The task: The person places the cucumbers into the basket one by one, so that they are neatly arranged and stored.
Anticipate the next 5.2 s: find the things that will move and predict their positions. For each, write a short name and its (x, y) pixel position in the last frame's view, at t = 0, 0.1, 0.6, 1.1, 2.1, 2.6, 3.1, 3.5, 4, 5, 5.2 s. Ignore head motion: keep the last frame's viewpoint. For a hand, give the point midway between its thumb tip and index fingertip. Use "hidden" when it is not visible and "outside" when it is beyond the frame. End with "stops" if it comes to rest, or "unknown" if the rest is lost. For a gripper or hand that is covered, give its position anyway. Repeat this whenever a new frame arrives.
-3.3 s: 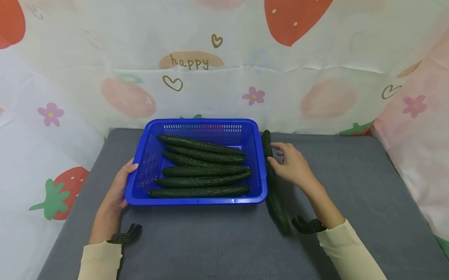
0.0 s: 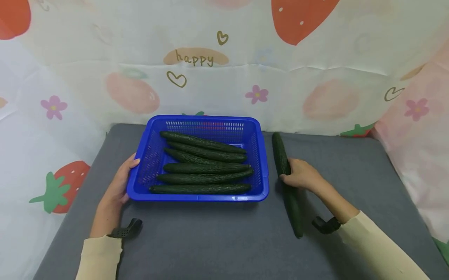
long dark green cucumber: (288, 185) (287, 185) (288, 185) (290, 183) (294, 163) (282, 154) (259, 145) (239, 141) (230, 140) (207, 144) (200, 171)
right hand: (277, 166) (277, 167) (279, 170) (280, 168) (283, 154) (272, 147) (251, 142) (231, 138) (222, 137) (203, 135) (206, 130)

